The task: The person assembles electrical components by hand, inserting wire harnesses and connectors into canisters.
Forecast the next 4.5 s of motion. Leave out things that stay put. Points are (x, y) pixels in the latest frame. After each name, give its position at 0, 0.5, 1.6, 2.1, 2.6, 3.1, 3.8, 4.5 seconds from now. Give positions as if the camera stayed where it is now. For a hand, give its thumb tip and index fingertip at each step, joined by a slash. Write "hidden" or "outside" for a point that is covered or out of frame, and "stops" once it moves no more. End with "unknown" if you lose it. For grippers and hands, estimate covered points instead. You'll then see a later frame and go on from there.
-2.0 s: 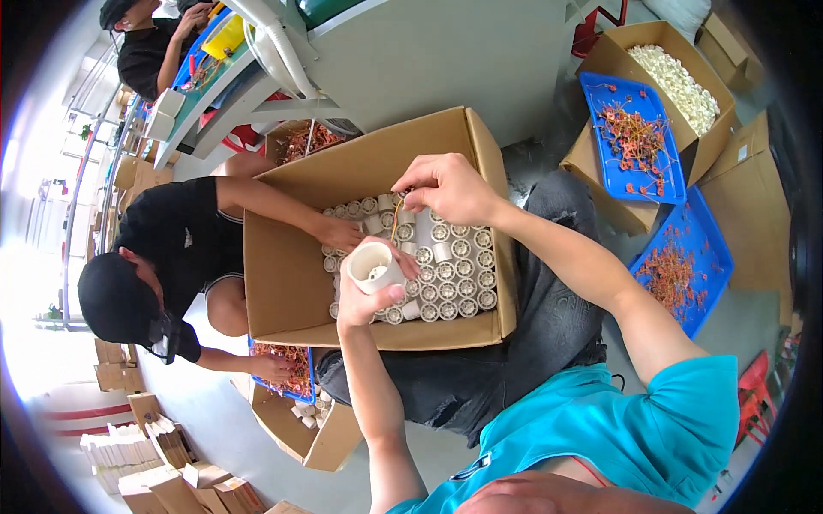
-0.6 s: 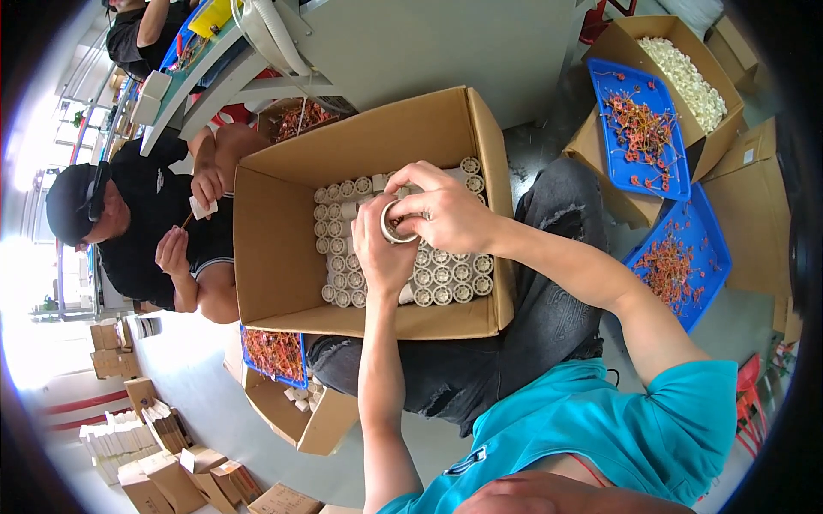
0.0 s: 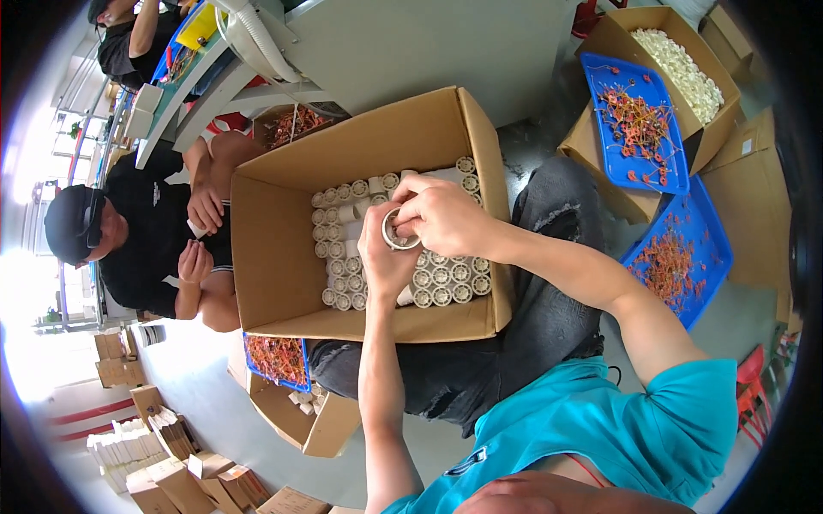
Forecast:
white plastic canister: (401, 229) (405, 231) hidden hidden outside outside outside hidden
white plastic canister: hidden hidden hidden hidden (400, 211) (408, 221) (362, 237) (361, 224)
orange wire harness with connector: hidden hidden hidden hidden hidden (631, 107) (421, 173) (402, 179)
left hand: (419, 227)/(399, 205) (420, 231)/(404, 210) (403, 235)/(406, 222) (410, 245)/(403, 230) (402, 221)/(392, 205) (407, 219)/(406, 197) (402, 247)/(382, 213) (388, 213)/(355, 205)
right hand: (405, 229)/(397, 224) (410, 235)/(409, 235) outside outside (612, 117)/(607, 110) (637, 112)/(632, 105) (444, 163)/(428, 158) (422, 169)/(411, 153)

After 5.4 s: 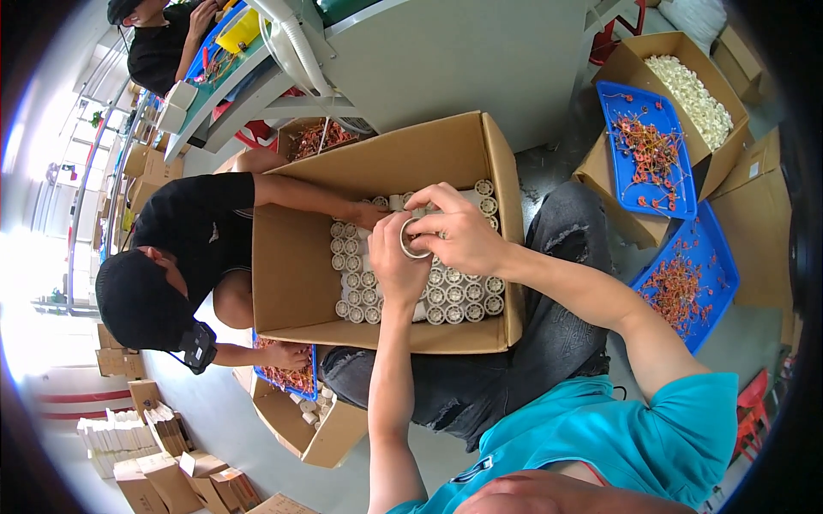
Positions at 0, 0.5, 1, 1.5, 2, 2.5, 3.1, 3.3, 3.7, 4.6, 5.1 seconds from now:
white plastic canister: (417, 238) (419, 239) (415, 241) (405, 242) (405, 243) (423, 151) (358, 2) outside stops
white plastic canister: hidden hidden hidden hidden hidden hidden hidden hidden (413, 192) (449, 220) (392, 236)
orange wire harness with connector: hidden hidden hidden hidden hidden hidden hidden hidden hidden (687, 113) (429, 191)
left hand: (424, 236)/(408, 214) (428, 237)/(415, 217) (421, 231)/(407, 216) (420, 230)/(401, 213) (423, 235)/(402, 215) (446, 220)/(408, 166) (444, 269)/(436, 258) (440, 259)/(431, 255) (404, 199)/(406, 193) (464, 228)/(456, 206) (418, 245)/(418, 223)
right hand: (420, 244)/(411, 231) (424, 245)/(418, 239) (416, 242)/(411, 239) (410, 241)/(403, 239) (415, 243)/(407, 242) (429, 157)/(432, 146) outside outside (640, 129)/(638, 120) (681, 117)/(680, 103) (438, 195)/(427, 184)

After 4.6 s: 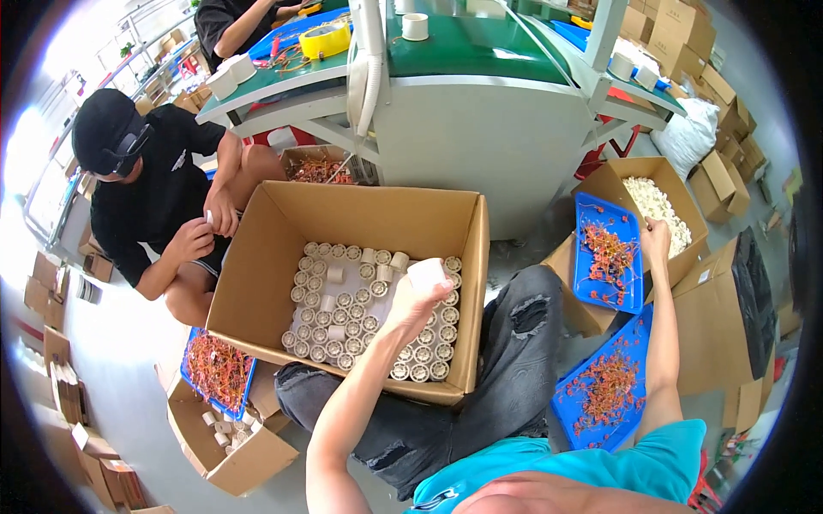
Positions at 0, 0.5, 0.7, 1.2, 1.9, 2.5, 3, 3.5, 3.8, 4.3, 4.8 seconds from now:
white plastic canister: (428, 276) (383, 274) (381, 276) (384, 270) (392, 276) (409, 284) (410, 288) (414, 277) (446, 155) hidden hidden
orange wire harness with connector: (644, 224) (419, 247) (421, 254) (441, 243) (413, 273) (407, 283) (408, 288) (411, 279) (429, 167) hidden hidden
left hand: (441, 284)/(436, 267) (405, 286)/(405, 270) (406, 291)/(395, 274) (403, 274)/(379, 243) (407, 282)/(392, 253) (415, 288)/(410, 263) (416, 289)/(412, 268) (426, 289)/(410, 251) (411, 264)/(372, 217) (517, 250)/(513, 210) (411, 303)/(410, 288)
right hand: (638, 226)/(640, 214) (426, 252)/(418, 240) (429, 253)/(423, 240) (451, 247)/(452, 230) (419, 282)/(416, 266) (410, 290)/(406, 278) (411, 291)/(406, 283) (417, 293)/(412, 275) (436, 159)/(437, 141) (423, 41)/(440, 19) (584, 266)/(586, 261)

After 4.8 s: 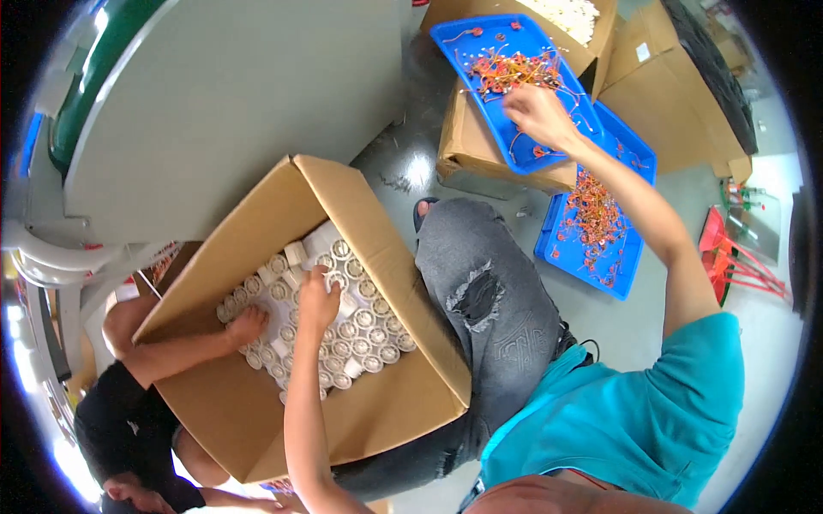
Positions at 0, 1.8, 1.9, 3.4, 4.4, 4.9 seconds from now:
white plastic canister: (333, 280) (265, 386) (268, 382) (283, 378) (305, 370) (306, 377)
orange wire harness with connector: hidden (277, 368) (278, 364) (285, 392) (302, 381) (303, 386)
left hand: (337, 287)/(324, 272) (294, 392)/(258, 369) (298, 387)/(263, 367) (299, 367)/(254, 378) (319, 357)/(281, 363) (318, 362)/(283, 370)
right hand: (507, 110)/(505, 100) (286, 366)/(271, 365) (285, 362)/(271, 360) (294, 388)/(274, 382) (308, 379)/(298, 379) (309, 380)/(298, 387)

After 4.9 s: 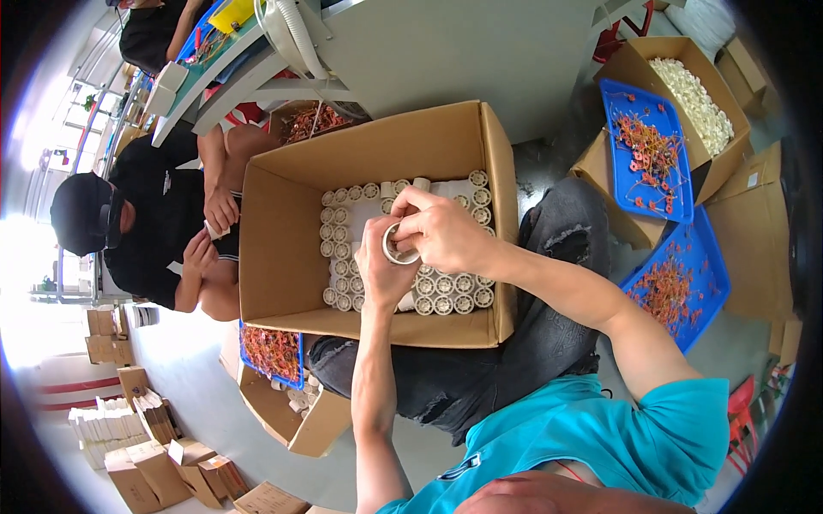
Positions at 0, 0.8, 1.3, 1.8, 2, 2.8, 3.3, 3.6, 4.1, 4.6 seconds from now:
white plastic canister: (401, 244) (406, 72) outside outside outside hidden hidden hidden hidden hidden
white plastic canister: (440, 248) (440, 248) (431, 240) (423, 234) (428, 209) (405, 219) (363, 236) (390, 240) (374, 225) (383, 226)
orange wire harness with connector: (400, 243) (418, 68) hidden hidden hidden hidden hidden hidden hidden hidden
orange wire harness with connector: hidden hidden hidden hidden hidden (669, 120) (400, 189) (410, 185) (397, 199) (396, 214)
left hand: (419, 239)/(397, 220) (426, 207)/(402, 169) (456, 251)/(441, 247) (431, 245)/(420, 229) (434, 222)/(420, 204) (432, 224)/(424, 198) (391, 239)/(384, 222) (419, 255)/(400, 227) (402, 215)/(366, 204) (408, 222)/(374, 205)
right hand: (408, 241)/(396, 241) (402, 85)/(404, 60) outside (589, 62)/(591, 46) (634, 163)/(632, 156) (670, 132)/(666, 119) (413, 191)/(399, 180) (422, 184)/(410, 172) (413, 200)/(407, 184) (409, 216)/(399, 205)

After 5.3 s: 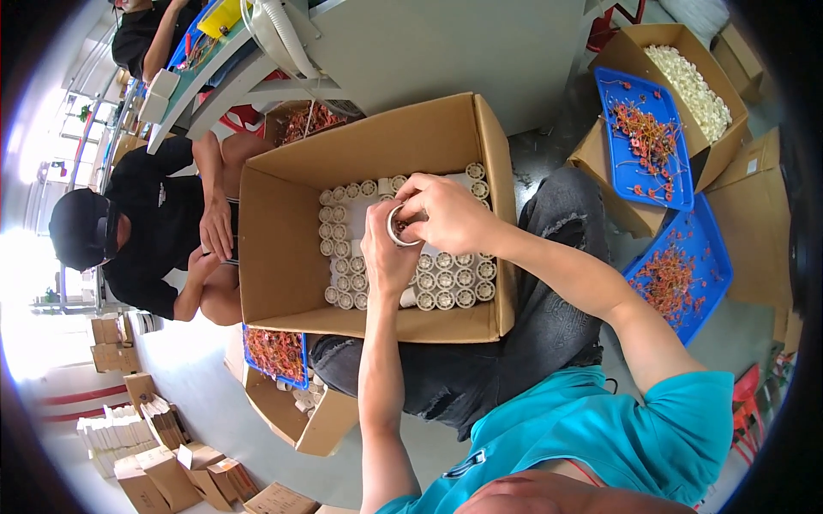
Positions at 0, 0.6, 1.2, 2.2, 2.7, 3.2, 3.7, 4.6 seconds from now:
white plastic canister: (405, 225) (401, 229) (404, 160) outside outside hidden hidden hidden
white plastic canister: hidden hidden hidden (399, 204) (434, 192) (418, 213) (369, 225) (372, 209)
orange wire harness with connector: (403, 226) (400, 228) (414, 158) hidden hidden hidden hidden hidden
orange wire harness with connector: hidden hidden hidden hidden (634, 188) (526, 167) (407, 185) (392, 204)
left hand: (419, 225)/(397, 201) (416, 226)/(392, 206) (415, 212)/(373, 151) (401, 227)/(399, 204) (439, 217)/(431, 180) (426, 219)/(430, 181) (401, 227)/(384, 202) (393, 195)/(361, 186)
right hand: (407, 230)/(398, 221) (404, 232)/(398, 228) (403, 169)/(396, 149) outside (635, 193)/(634, 183) (541, 144)/(531, 135) (417, 181)/(405, 172) (419, 200)/(409, 188)

